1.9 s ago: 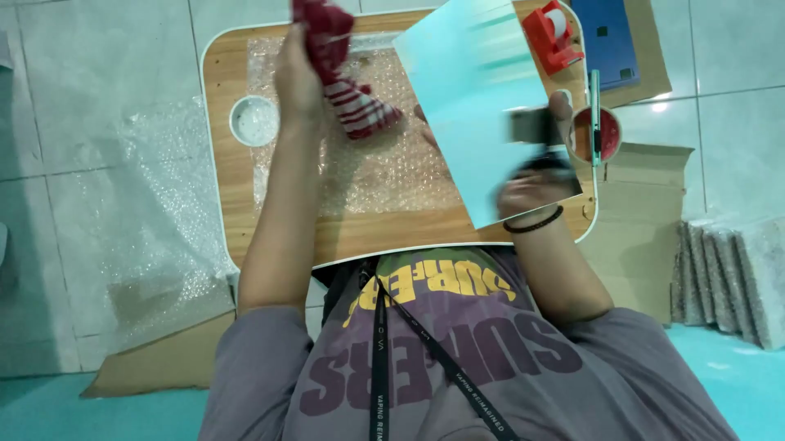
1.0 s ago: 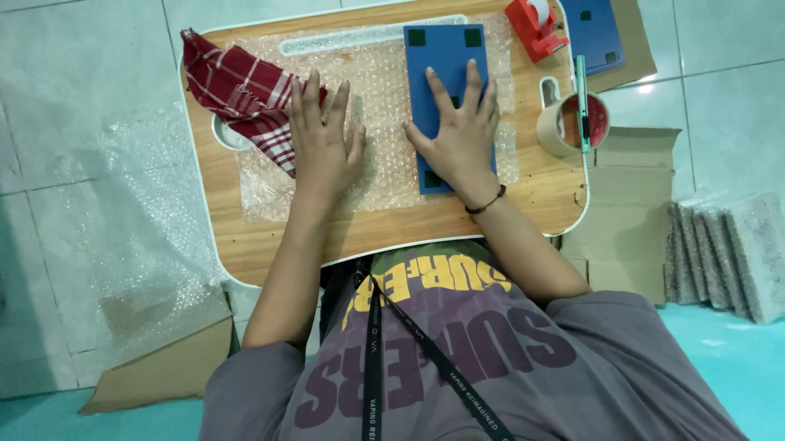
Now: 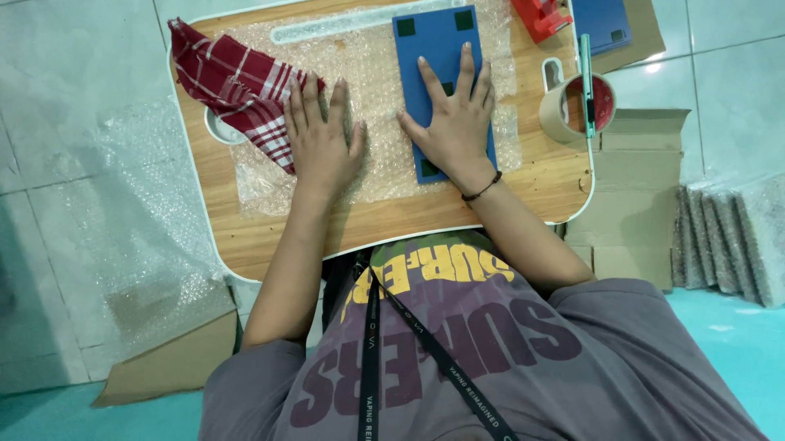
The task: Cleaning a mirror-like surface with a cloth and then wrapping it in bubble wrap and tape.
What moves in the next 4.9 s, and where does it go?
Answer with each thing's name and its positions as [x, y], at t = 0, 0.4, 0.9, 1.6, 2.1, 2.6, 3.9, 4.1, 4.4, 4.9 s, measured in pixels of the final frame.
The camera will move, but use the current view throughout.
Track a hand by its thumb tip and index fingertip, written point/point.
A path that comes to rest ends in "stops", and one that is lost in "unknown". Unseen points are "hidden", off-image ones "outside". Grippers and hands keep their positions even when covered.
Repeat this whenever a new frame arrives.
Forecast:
bubble wrap sheet: [368, 110] [368, 110] [368, 110] [346, 122] [351, 121] [344, 119] [324, 121] [329, 120] [326, 119] [334, 136]
left hand: [362, 121]/[337, 79] [359, 120]/[336, 76] [398, 185]/[377, 126] [394, 201]/[382, 138] [397, 198]/[386, 143] [397, 193]/[380, 143] [350, 157]/[296, 108] [361, 156]/[314, 109] [373, 154]/[338, 107] [382, 154]/[369, 114]
right hand: [400, 109]/[420, 57] [436, 100]/[449, 51] [501, 152]/[516, 116] [475, 172]/[489, 133] [471, 182]/[476, 151] [471, 179]/[483, 143] [454, 170]/[445, 79] [457, 168]/[441, 82] [456, 177]/[435, 96] [447, 182]/[425, 105]

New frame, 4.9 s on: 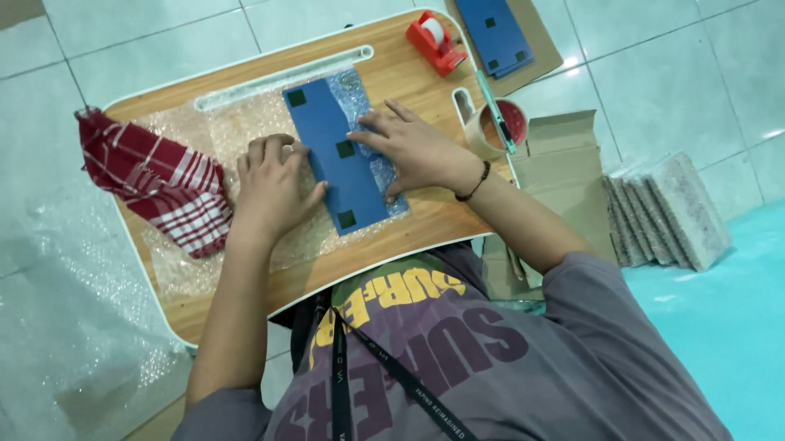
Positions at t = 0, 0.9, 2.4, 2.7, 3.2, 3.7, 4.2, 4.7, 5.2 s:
red tape dispenser: [435, 43] [435, 43] [435, 43] [435, 43] [428, 41] [408, 38] [252, 151] [252, 155] [259, 153]
left hand: [324, 188]/[304, 152] [294, 188]/[289, 173] [369, 364]/[413, 326] [392, 351]/[432, 312] [284, 267]/[295, 234] [258, 191]/[260, 172] [270, 172]/[243, 138] [254, 179]/[230, 148] [261, 177]/[238, 149]
right hand: [390, 201]/[352, 135] [390, 206]/[345, 147] [355, 289]/[339, 281] [372, 276]/[371, 266] [413, 53]/[435, 4] [415, 42]/[419, 15] [274, 154]/[238, 129] [253, 134]/[278, 133] [270, 141]/[289, 129]

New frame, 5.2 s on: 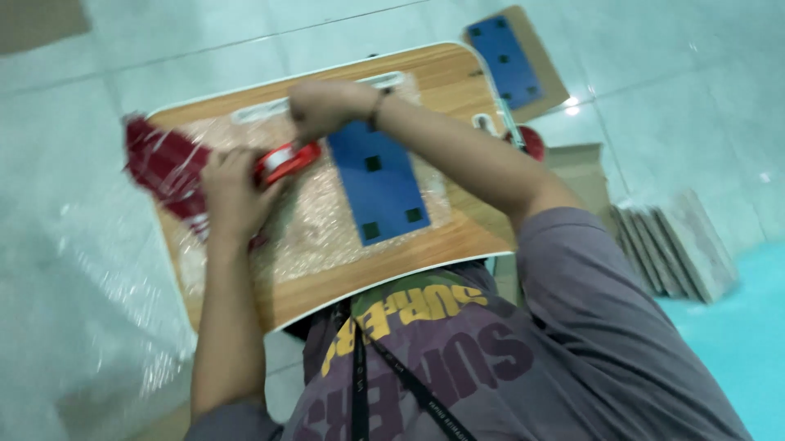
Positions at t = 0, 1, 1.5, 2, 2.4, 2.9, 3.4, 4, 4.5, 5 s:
bubble wrap sheet: [300, 196] [300, 196] [300, 196] [300, 196] [304, 168] [309, 168] [303, 175] stops
red tape dispenser: [286, 160] [264, 148] [269, 143] [279, 145] [289, 140] stops
left hand: [285, 183]/[267, 155] [282, 163]/[260, 135] [283, 160]/[261, 133] [298, 159]/[268, 122] [378, 209]/[353, 151] [371, 222]/[359, 154] [358, 203]/[353, 158] [413, 184]/[392, 113] [415, 182]/[391, 120] [422, 156]/[418, 156]
right hand: [298, 149]/[317, 140] [318, 122]/[319, 116] [311, 105]/[315, 100] [430, 112]/[428, 81] [428, 140]/[447, 77] [419, 139]/[432, 79] [435, 152]/[400, 104] [422, 171]/[401, 100] [443, 147]/[432, 141] [455, 147]/[431, 154]

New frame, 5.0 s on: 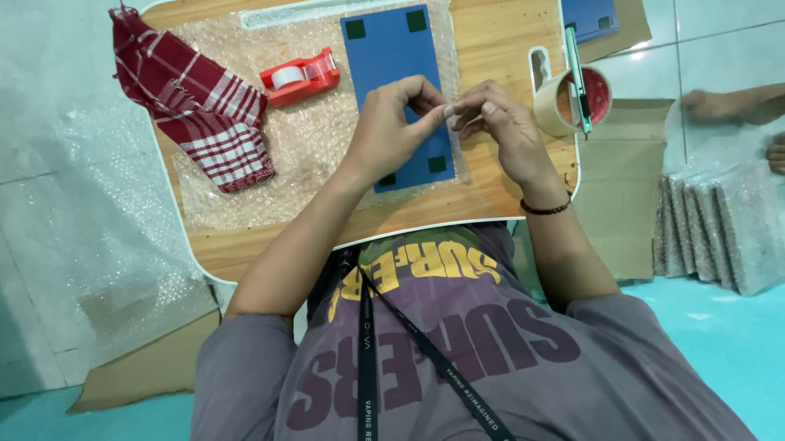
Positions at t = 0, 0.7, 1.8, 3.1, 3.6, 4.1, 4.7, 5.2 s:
left hand: [447, 114]/[443, 113] [411, 138]/[408, 141] [416, 144]/[422, 143] [412, 154]/[415, 150] [409, 154]/[413, 149] [366, 168]/[362, 140] [368, 171]/[360, 139] [348, 149]/[343, 129]
right hand: [486, 107]/[457, 112] [433, 147]/[439, 117] [423, 147]/[439, 127] [432, 147]/[427, 137] [425, 160]/[413, 137] [417, 169]/[410, 138] [404, 188]/[408, 138] [385, 156]/[370, 117]

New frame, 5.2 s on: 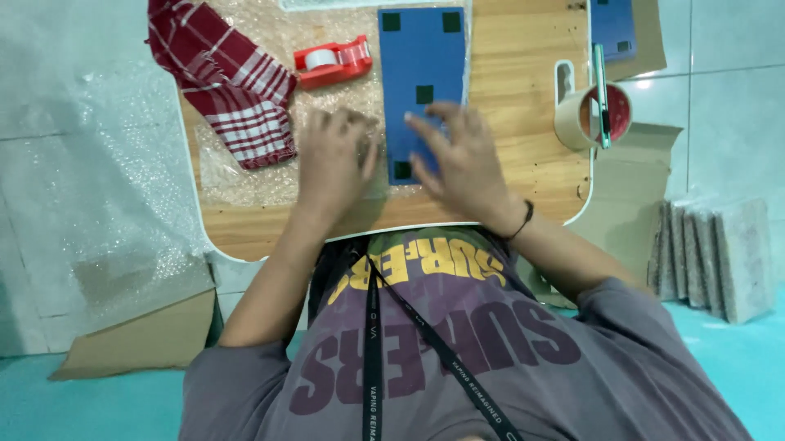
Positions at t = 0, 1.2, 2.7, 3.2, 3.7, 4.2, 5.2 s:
red tape dispenser: [332, 62] [472, 109] [525, 134] [526, 136] [525, 124] [518, 144] [518, 144]
left hand: [373, 144]/[371, 124] [441, 115]/[454, 80] [520, 96]/[531, 100] [509, 100]/[531, 101] [530, 87]/[557, 77] [503, 60]/[484, 73] [425, 45]/[428, 40]
right hand: [412, 156]/[403, 115] [495, 104]/[504, 96] [560, 159]/[553, 167] [545, 164]/[554, 174] [543, 166]/[563, 155] [539, 100]/[513, 90] [462, 82]/[456, 54]

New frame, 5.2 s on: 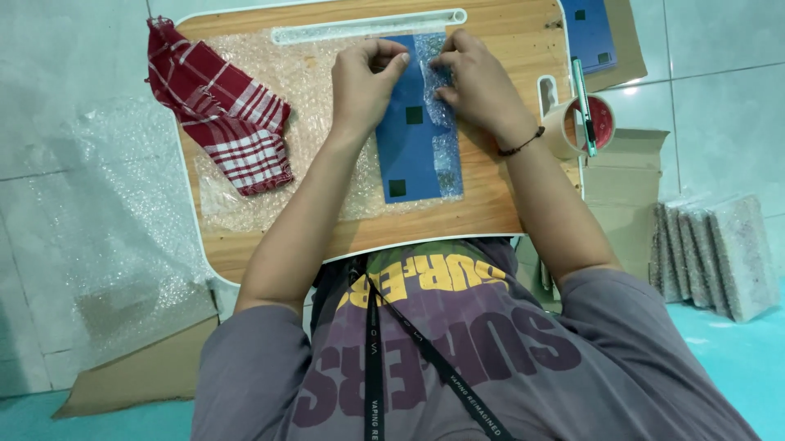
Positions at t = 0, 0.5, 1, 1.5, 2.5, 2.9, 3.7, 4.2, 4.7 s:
left hand: [403, 60]/[405, 55] [412, 63]/[420, 66] [417, 60]/[428, 61] [416, 67]/[425, 71] [419, 65]/[422, 74] [363, 90]/[359, 80] [244, 126]/[229, 115] [330, 152]/[323, 128] [362, 158]/[360, 140]
right hand: [443, 91]/[434, 66] [441, 89]/[436, 57] [440, 89]/[438, 62] [442, 68]/[436, 57] [428, 67]/[436, 63] [412, 70]/[432, 59] [412, 56]/[421, 41] [441, 88]/[456, 45] [454, 89]/[464, 53]

